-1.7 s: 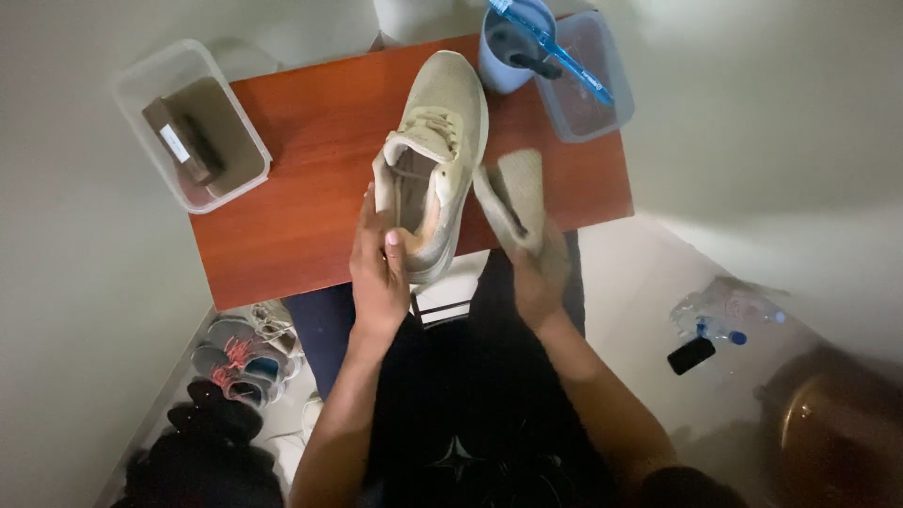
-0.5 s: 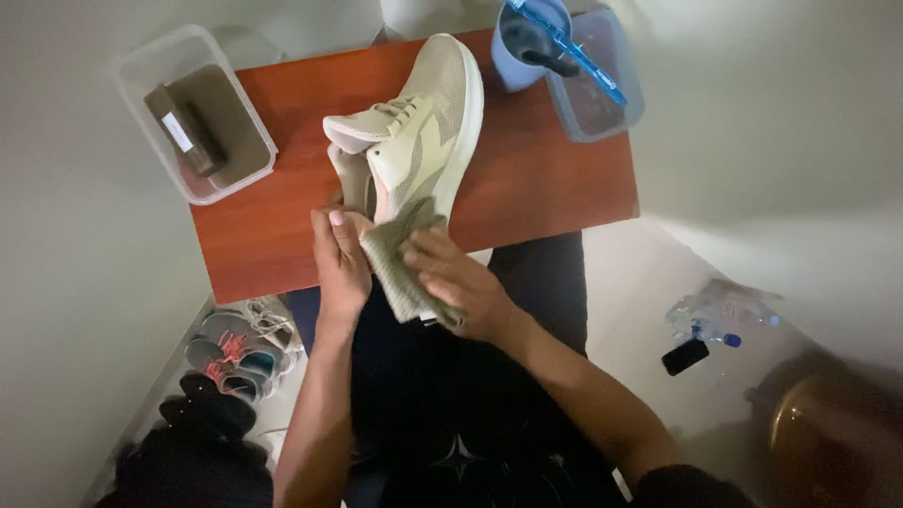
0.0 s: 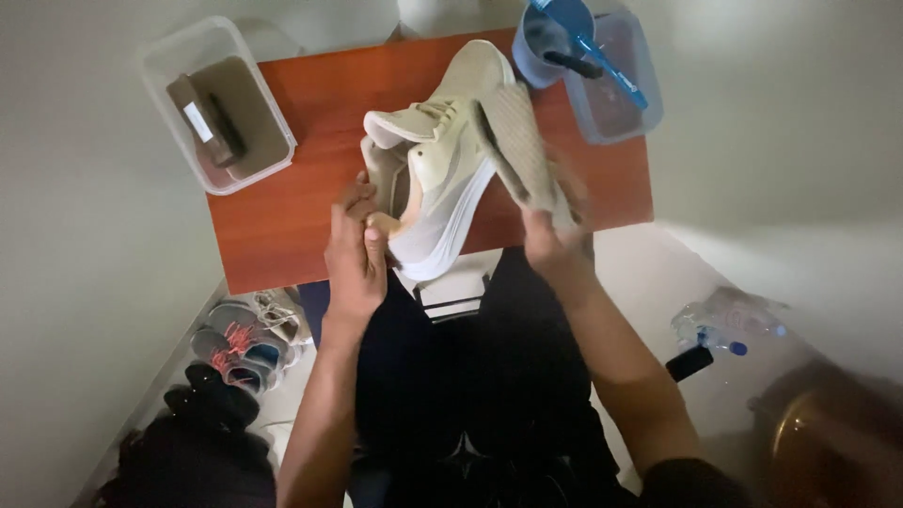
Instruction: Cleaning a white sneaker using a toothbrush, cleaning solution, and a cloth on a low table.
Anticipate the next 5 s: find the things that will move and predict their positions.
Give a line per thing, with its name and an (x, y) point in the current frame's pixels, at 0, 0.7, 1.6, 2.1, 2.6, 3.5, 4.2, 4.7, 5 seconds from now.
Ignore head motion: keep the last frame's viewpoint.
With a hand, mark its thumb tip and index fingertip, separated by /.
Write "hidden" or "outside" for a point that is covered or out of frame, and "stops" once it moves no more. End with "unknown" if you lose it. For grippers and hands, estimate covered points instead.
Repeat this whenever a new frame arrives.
white sneaker: (435, 158) (429, 163) (426, 163) (419, 157) (427, 172) (411, 201) (406, 201) (411, 179) (420, 178)
folded grey-beige cloth: (519, 152) (493, 151) (558, 206) (544, 191) (534, 198) (549, 176) stops
left hand: (374, 227)/(384, 205) (431, 260)/(369, 220) (416, 272)/(351, 213) (410, 256)/(372, 195) (389, 279)/(365, 208) (392, 278)/(364, 241) (403, 243)/(409, 244) (391, 202)/(369, 186) (399, 207)/(377, 188)
right hand: (528, 206)/(539, 161) (502, 190)/(512, 155) (555, 229)/(575, 210) (498, 238)/(520, 199) (498, 219)/(522, 164) (446, 222)/(426, 180) (405, 193)/(389, 178) (457, 181)/(438, 157) (560, 196)/(552, 167)

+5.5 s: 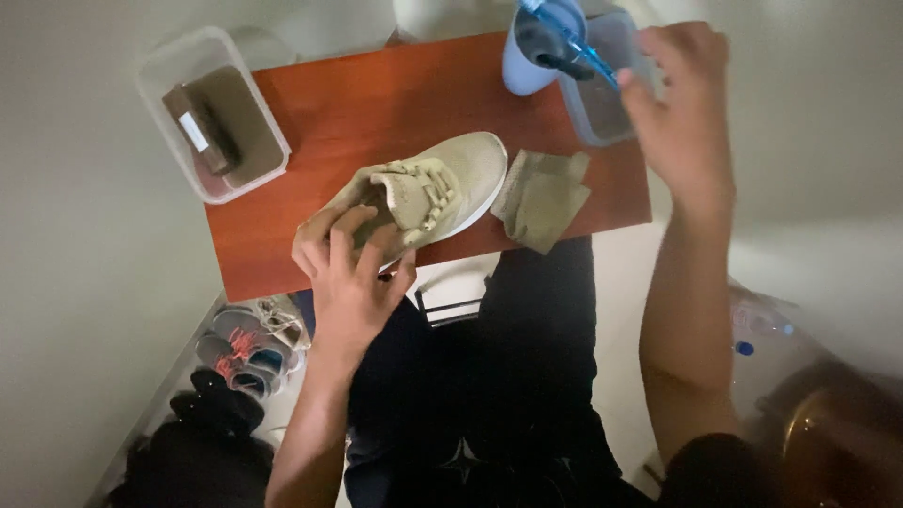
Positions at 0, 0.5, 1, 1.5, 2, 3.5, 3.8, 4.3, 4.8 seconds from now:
blue toothbrush: (576, 45) (614, 20) (650, 114) (631, 95) (642, 77) (584, 22) (580, 21) (568, 175) (488, 211)
left hand: (413, 249)/(395, 229) (493, 256)/(483, 229) (599, 218)/(609, 177) (604, 195)/(613, 156) (601, 198)/(607, 158) (454, 231)/(449, 211) (448, 227)/(445, 209) (407, 188)/(394, 165) (419, 208)/(401, 197)
right hand: (624, 78)/(632, 39) (640, 65)/(636, 40) (674, 148)/(674, 147) (667, 121)/(655, 129) (668, 108)/(668, 113) (631, 20)/(641, 13) (621, 21)/(636, 20) (615, 199)/(594, 207) (520, 252)/(511, 227)

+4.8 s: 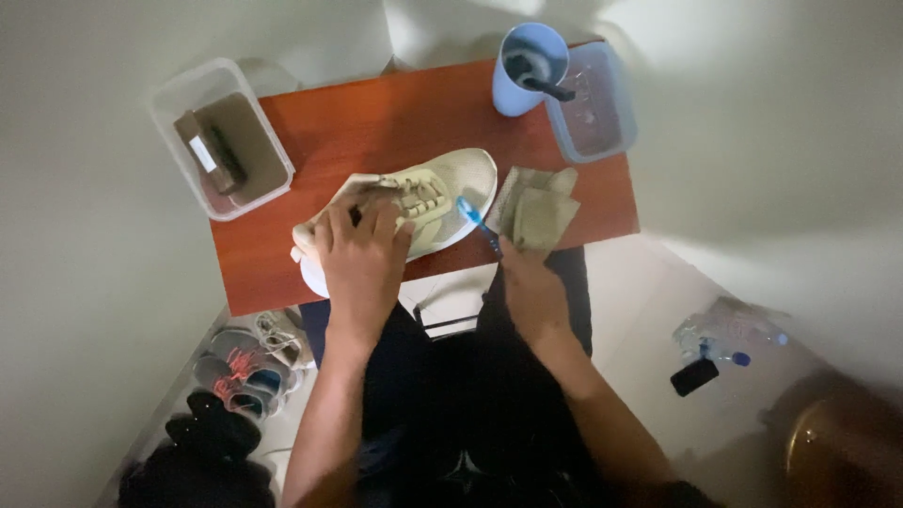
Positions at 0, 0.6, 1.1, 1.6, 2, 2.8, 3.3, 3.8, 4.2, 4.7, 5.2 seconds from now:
white sneaker: (399, 216) (390, 202) (390, 200) (386, 204) (383, 200) stops
blue toothbrush: (481, 227) (456, 231) (464, 209) (457, 222) (468, 206) (457, 185) (458, 215) (559, 55) (558, 46) (626, 90) (455, 205)
left hand: (413, 224)/(396, 213) (400, 204)/(389, 201) (395, 209)/(387, 208) (393, 216)/(380, 204) (396, 220)/(385, 206) (394, 215)/(385, 209) (395, 208)/(385, 195) (387, 201)/(377, 184) (391, 194)/(377, 178) (389, 199)/(378, 191) (388, 195)/(377, 201)
right hand: (514, 267)/(504, 242) (486, 276)/(477, 242) (486, 264)/(481, 228) (481, 276)/(472, 239) (489, 259)/(484, 224) (476, 244)/(472, 206) (478, 248)/(476, 227) (598, 68)/(607, 82) (595, 47)/(606, 72) (647, 139)/(638, 147) (474, 236)/(472, 233)

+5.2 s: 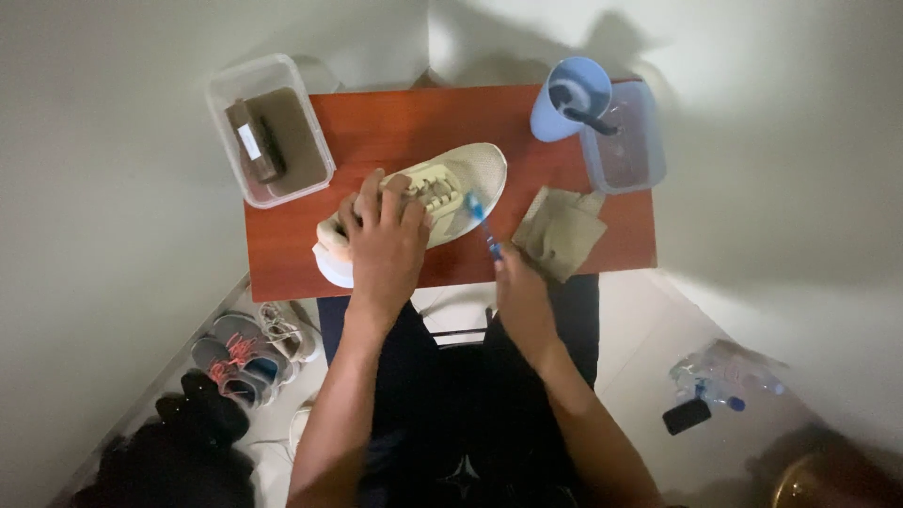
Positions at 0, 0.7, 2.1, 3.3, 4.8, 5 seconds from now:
blue toothbrush: (484, 226) (471, 241) (476, 234) (503, 180) stops
right hand: (501, 257)/(496, 254) (482, 280)/(481, 269) (489, 267)/(489, 262) (515, 221)/(514, 216) (517, 217)/(515, 217) (511, 222)/(513, 219)

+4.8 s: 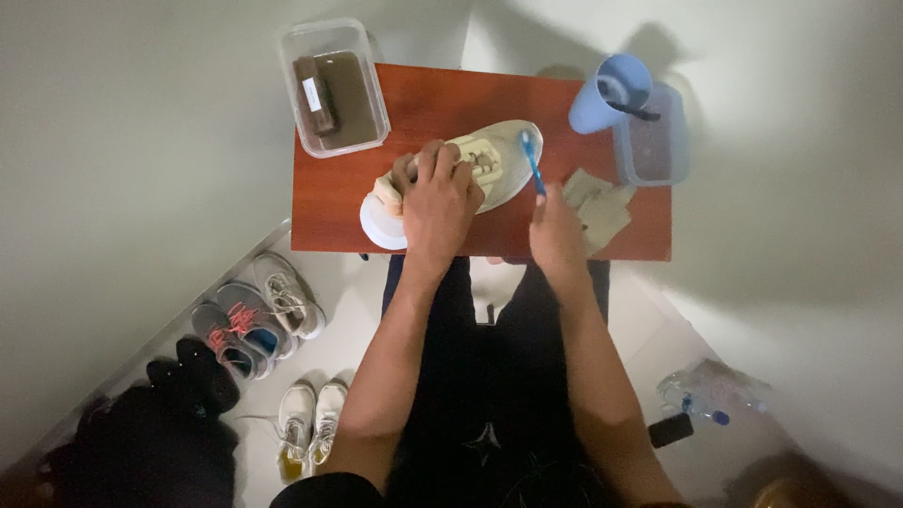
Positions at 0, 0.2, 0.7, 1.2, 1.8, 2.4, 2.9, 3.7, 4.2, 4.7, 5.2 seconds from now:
blue toothbrush: (535, 165) (529, 163) (533, 163) (541, 181) (539, 163) (518, 177) (536, 174) (511, 177) (522, 162) (511, 170) (509, 174)
right hand: (543, 195)/(538, 199) (537, 200)/(537, 200) (542, 193)/(537, 199) (554, 216)/(557, 208) (548, 197)/(548, 189) (531, 207)/(531, 216) (548, 201)/(545, 208) (523, 204)/(519, 220) (533, 188)/(526, 199) (526, 191)/(518, 195) (523, 193)/(516, 200)

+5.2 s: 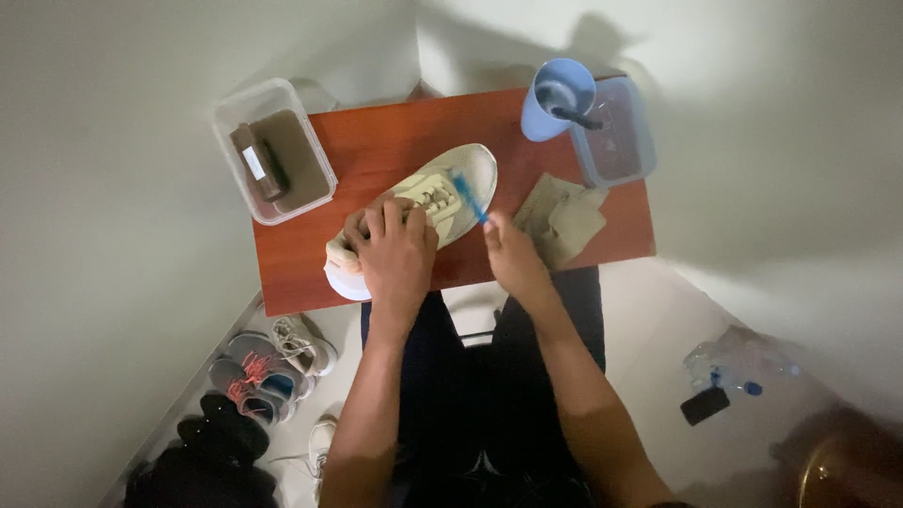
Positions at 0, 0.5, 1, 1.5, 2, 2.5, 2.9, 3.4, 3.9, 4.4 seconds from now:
blue toothbrush: (471, 200) (493, 174) (492, 192) (495, 182) (500, 190) (484, 223) (479, 214) (497, 198) (500, 186) (571, 196)
left hand: (423, 225)/(418, 228) (421, 224)/(417, 231) (421, 224)/(419, 231) (422, 223)/(420, 233) (422, 227)/(420, 232) (421, 224)/(418, 229) (425, 230)/(418, 231) (425, 232)/(419, 228) (424, 229)/(419, 233) (444, 222)/(431, 201)
right hand: (487, 220)/(486, 222) (510, 200)/(509, 205) (507, 215)/(503, 227) (510, 208)/(512, 208) (515, 214)/(520, 214) (504, 245)/(500, 245) (500, 239)/(501, 234) (512, 227)/(518, 224) (512, 217)/(516, 213) (596, 236)/(580, 243)

